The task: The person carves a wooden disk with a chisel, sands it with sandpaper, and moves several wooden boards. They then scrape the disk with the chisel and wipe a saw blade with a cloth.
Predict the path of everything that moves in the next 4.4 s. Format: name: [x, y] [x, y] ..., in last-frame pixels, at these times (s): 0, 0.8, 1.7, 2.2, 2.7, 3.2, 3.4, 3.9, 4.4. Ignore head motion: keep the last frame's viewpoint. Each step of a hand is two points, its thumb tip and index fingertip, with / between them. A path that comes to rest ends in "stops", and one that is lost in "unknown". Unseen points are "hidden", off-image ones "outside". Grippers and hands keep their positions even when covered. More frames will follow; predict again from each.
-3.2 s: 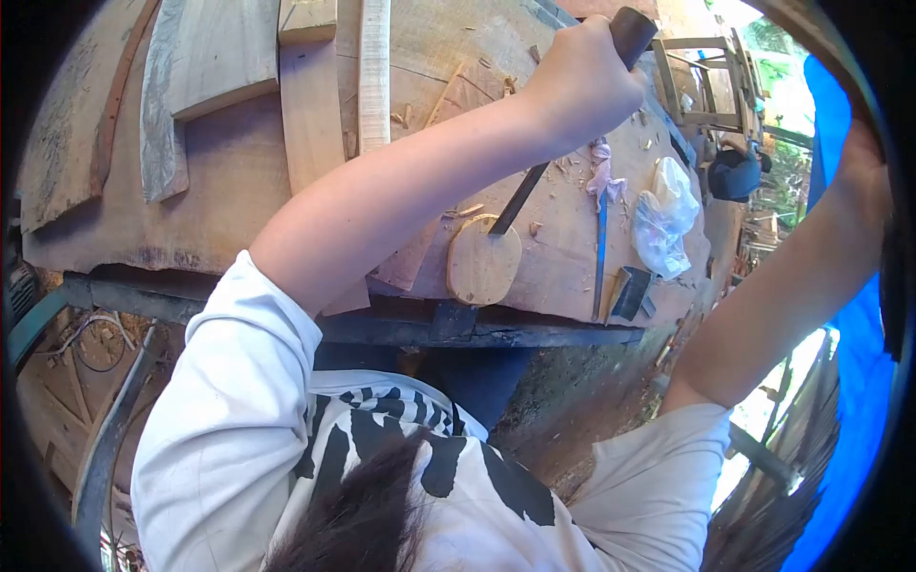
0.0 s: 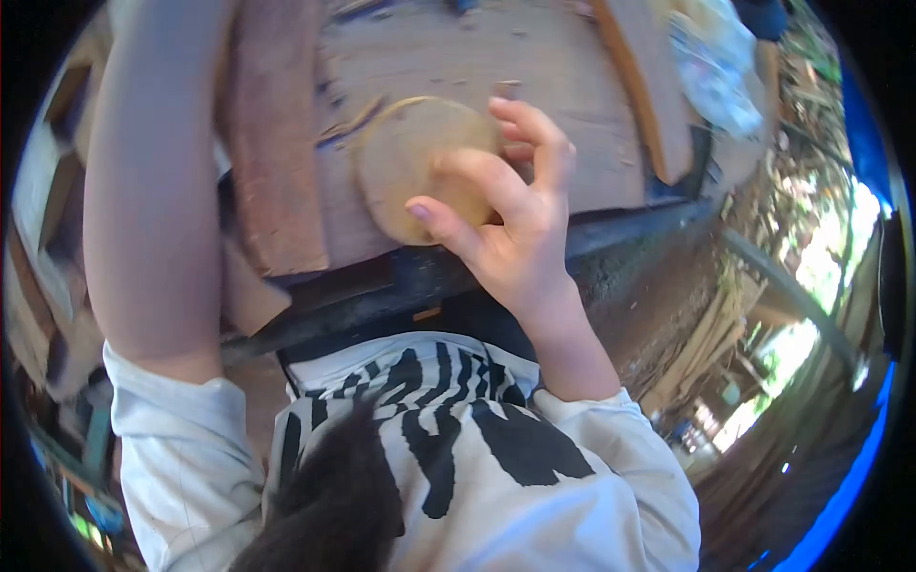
chisel with dark wooden handle: hidden [441, 15] [484, 6] stops
round wooden disk: hidden [481, 220] [403, 131] [419, 139] [441, 186] [408, 193] [422, 209] [441, 223] [437, 208]
folded dark sandpaper: hidden [764, 332] [358, 172] [393, 185] [494, 198] [433, 165] [446, 168] [437, 192] [443, 176]

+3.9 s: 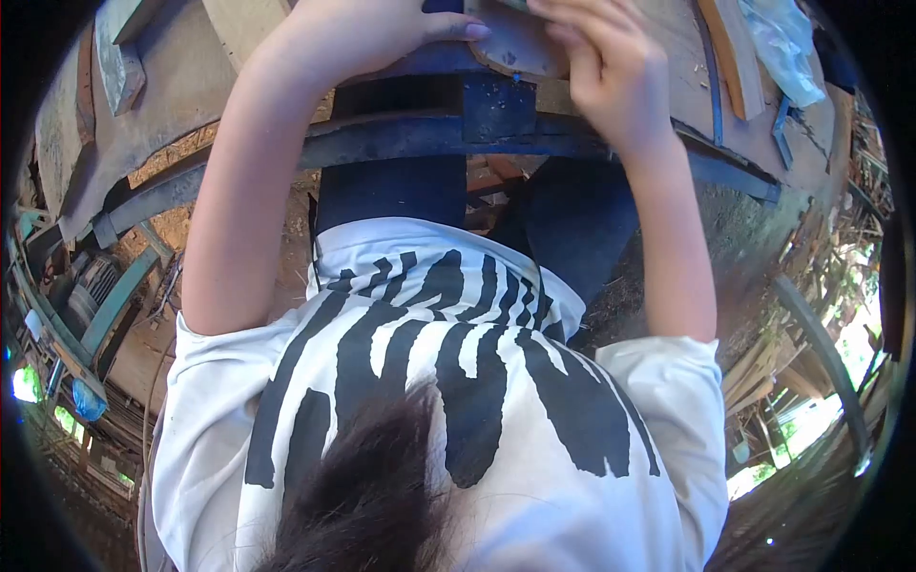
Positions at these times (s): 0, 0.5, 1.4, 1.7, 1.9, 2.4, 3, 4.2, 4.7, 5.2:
round wooden disk: [518, 36] [515, 29] [503, 23] [497, 16] [500, 15] [518, 4] outside outside stops
folded dark sandpaper: [518, 6] outside [533, 9] outside outside [623, 3] [718, 68] stops
right hand: [565, 30]/[542, 15] [566, 35]/[546, 14] [544, 47]/[544, 25] [520, 26]/[522, 10] [517, 11]/outside outside [720, 98]/[763, 101] unknown

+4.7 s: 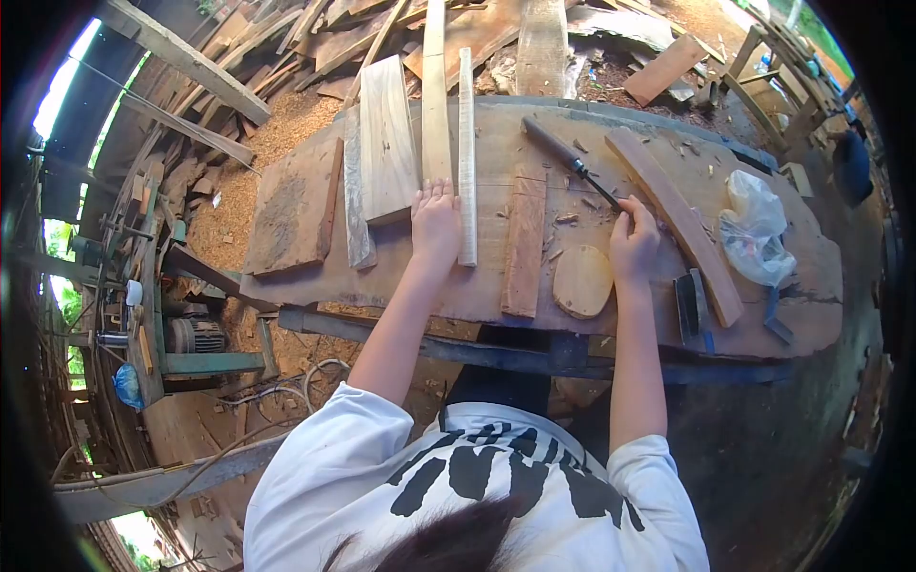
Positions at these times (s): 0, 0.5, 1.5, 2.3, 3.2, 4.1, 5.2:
chisel with dark wooden handle: [572, 162] [572, 162] [572, 162] [572, 162] [572, 162] [679, 336] [609, 384]
long pale wooden plank: [437, 122] [433, 134] [439, 180] [427, 281] stops
thin whitish wooden strip: [467, 157] [467, 157] [464, 130] [450, 220] [451, 260] stops
wide pale wooden board: [386, 140] [386, 140] [385, 141] [389, 227] [381, 221] [375, 242] [391, 217]
narrow grey wooden slat: [355, 193] [355, 193] [339, 180] [337, 258] [366, 316] stops
left hand: [457, 197]/[448, 181] [471, 232]/[456, 216] [416, 162]/[385, 136] [413, 223]/[384, 187] [408, 233]/[379, 198] [406, 233]/[383, 202] [630, 446]/[638, 432]
right hand: [624, 215]/[624, 204] [573, 214]/[571, 196] [426, 232]/[447, 178] [406, 305]/[432, 238] [668, 240]/[672, 235] [646, 332]/[675, 319] [664, 444]/[682, 427]

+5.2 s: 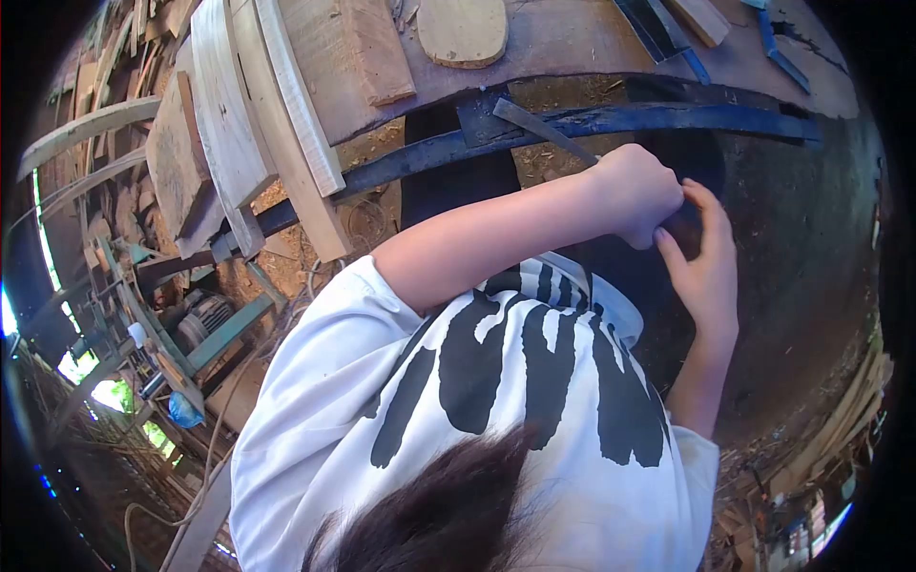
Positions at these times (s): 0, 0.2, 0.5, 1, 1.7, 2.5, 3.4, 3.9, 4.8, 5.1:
chisel with dark wooden handle: [570, 146] [556, 137] [543, 127] [526, 123] [516, 115] [512, 112] [587, 173] [599, 163] [686, 164] [684, 163]
left hand: [634, 230]/[640, 207] [616, 214]/[623, 198] [609, 208]/[623, 188] [607, 210]/[624, 188] [623, 166]/[648, 136] [612, 166]/[641, 141] [520, 101]/[508, 42] [512, 90]/[518, 53] [654, 67]/[641, 50] [662, 62]/[642, 47]
right hand: [681, 221]/[701, 190] [649, 222]/[664, 182] [620, 215]/[636, 184] [612, 210]/[623, 189] [600, 205]/[612, 196] [588, 202]/[604, 200] [573, 191]/[581, 180] [581, 187]/[587, 178] [639, 158]/[644, 166] [643, 156]/[647, 165]

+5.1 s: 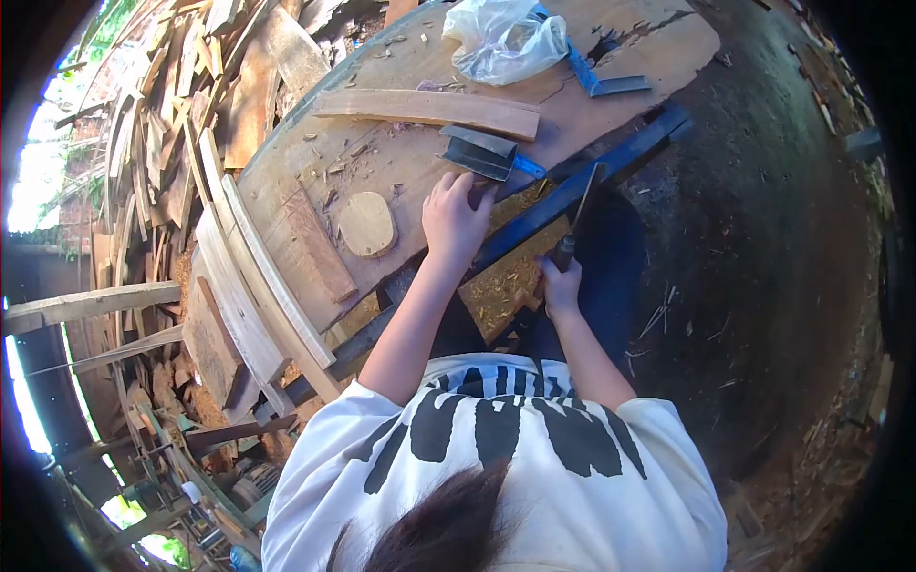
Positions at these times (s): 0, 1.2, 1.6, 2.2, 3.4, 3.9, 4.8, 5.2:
chisel with dark wooden handle: [568, 243] [547, 231] [567, 232] [567, 213] [558, 129] [557, 135] [572, 125] [598, 112]
short reddish wooden board: [318, 240] [318, 240] [318, 240] [318, 240] [318, 240] [303, 247] [367, 240] [350, 219]
left hand: [491, 190]/[475, 188] [517, 48]/[511, 27] outside outside [301, 334]/[294, 316] [354, 275]/[313, 266] [371, 266]/[340, 233] [367, 238]/[344, 205]
right hand: [538, 257]/[545, 262] [530, 255]/[535, 258] [538, 258]/[545, 255] [531, 257]/[545, 245] [510, 166]/[534, 131] [508, 183]/[550, 143] [528, 175]/[535, 144] [519, 172]/[536, 160]

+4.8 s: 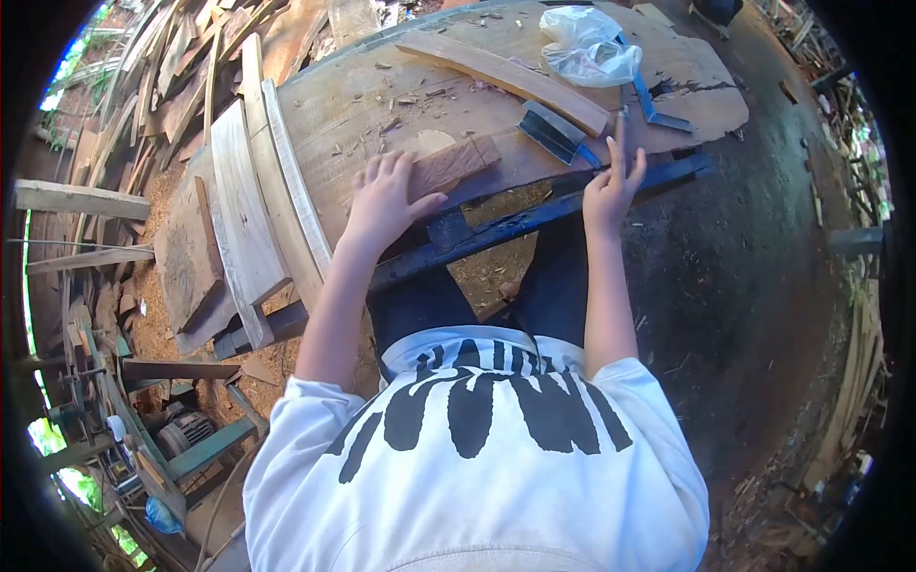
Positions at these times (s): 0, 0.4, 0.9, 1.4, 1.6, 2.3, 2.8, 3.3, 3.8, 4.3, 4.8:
chisel with dark wooden handle: [623, 140] [650, 140] stops
folded dark sandpaper: [551, 132] [551, 132] [551, 132] [551, 132] [551, 132] [612, 74] [642, 20] [502, 131] [559, 74] hidden hidden
blue saw blade: [588, 156] [588, 156] [541, 93] [514, 171] [519, 186] [581, 75] outside [498, 137] [643, 164] [509, 144] [492, 199]
pink cloth rag: hidden hidden [463, 68] [487, 66] [488, 67] [523, 62] [582, 96] [513, 234] [572, 284] [539, 284] [548, 292]
short reddish wooden board: [437, 169] [419, 146] [422, 148] [422, 148] [420, 147] [413, 137] [355, 130] [355, 144] stops
left hand: [432, 195]/[407, 154] [430, 169]/[414, 132] [429, 167]/[414, 130] [427, 170]/[416, 132] [425, 168]/[415, 130] [420, 150]/[405, 119] [372, 123]/[349, 111] [447, 130]/[440, 116] [574, 71]/[561, 76] [525, 204]/[537, 193] [504, 227]/[508, 211]
right hand: [593, 162]/[609, 139] [582, 159]/[598, 154] [610, 132]/[618, 130] [634, 48]/[634, 52] [527, 95]/[503, 79] [554, 22]/[556, 20] [585, 46]/[579, 55] [518, 173]/[504, 188] [569, 257]/[563, 262] [526, 287]/[527, 268] [574, 263]/[564, 272]

